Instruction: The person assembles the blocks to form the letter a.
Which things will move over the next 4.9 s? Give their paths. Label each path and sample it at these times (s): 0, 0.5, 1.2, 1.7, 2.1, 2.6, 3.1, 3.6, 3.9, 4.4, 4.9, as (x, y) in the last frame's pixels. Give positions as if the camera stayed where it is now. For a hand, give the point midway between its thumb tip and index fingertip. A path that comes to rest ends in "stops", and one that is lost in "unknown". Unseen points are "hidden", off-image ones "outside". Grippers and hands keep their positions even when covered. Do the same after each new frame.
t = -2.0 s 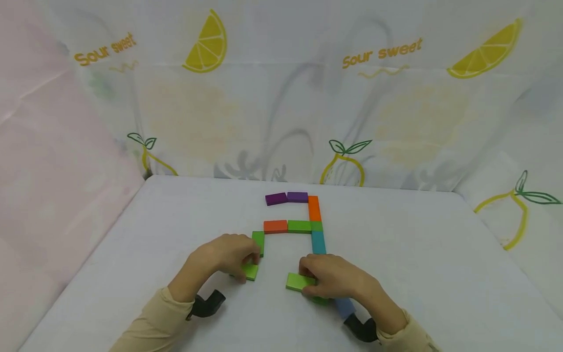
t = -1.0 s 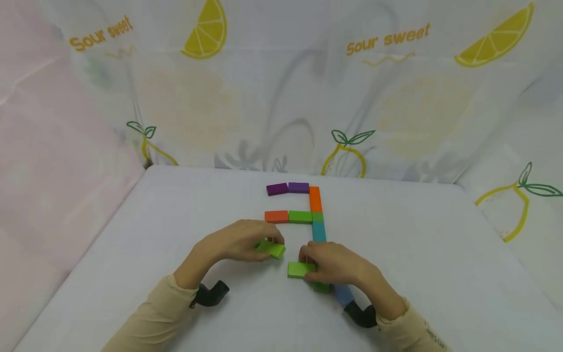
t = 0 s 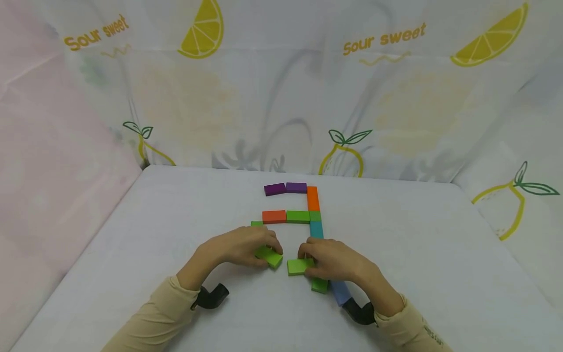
left hand: (269, 263) (268, 264) (268, 265) (269, 264) (269, 264) (269, 263) (269, 263) (269, 264) (270, 263) (274, 259) (289, 259)
right hand: (298, 269) (298, 269) (297, 265) (295, 261) (294, 260) (293, 260) (292, 260) (293, 259) (293, 259) (299, 257) (314, 285)

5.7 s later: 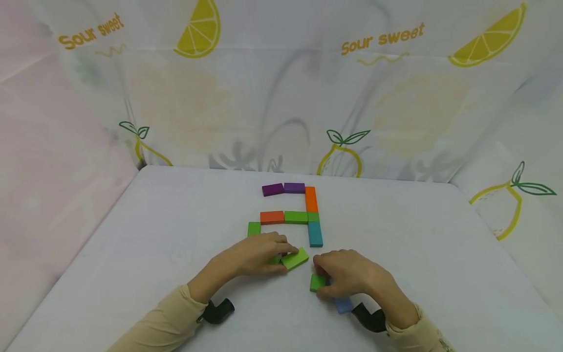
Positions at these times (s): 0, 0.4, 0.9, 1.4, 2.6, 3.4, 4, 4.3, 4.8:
small green square block: (318, 283) (318, 273) (317, 261) (317, 256) stops
left hand: (287, 265) (287, 265) (287, 265) (287, 266) (286, 269) (284, 262) (251, 233) stops
right hand: (316, 288) (317, 277) (316, 266) (315, 261) (316, 261) (316, 260) (324, 267) (329, 281) (334, 288)

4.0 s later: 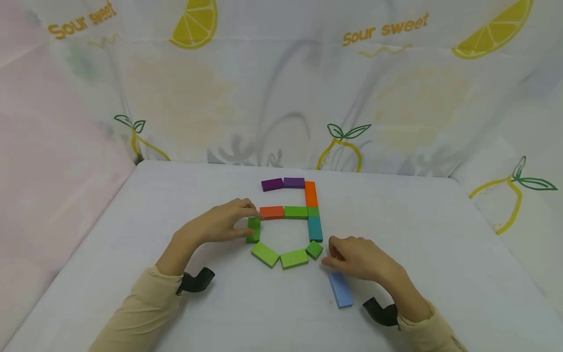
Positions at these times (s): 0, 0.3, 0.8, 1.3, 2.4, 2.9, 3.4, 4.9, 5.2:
light blue rectangular block: (340, 289) (340, 289) (341, 291) (341, 290) (341, 273) (337, 264) (335, 261) (329, 260) (329, 260)
right hand: (325, 263) (329, 277) (334, 284) (334, 287) (336, 274) (331, 267) (327, 262) (321, 264) (320, 264)

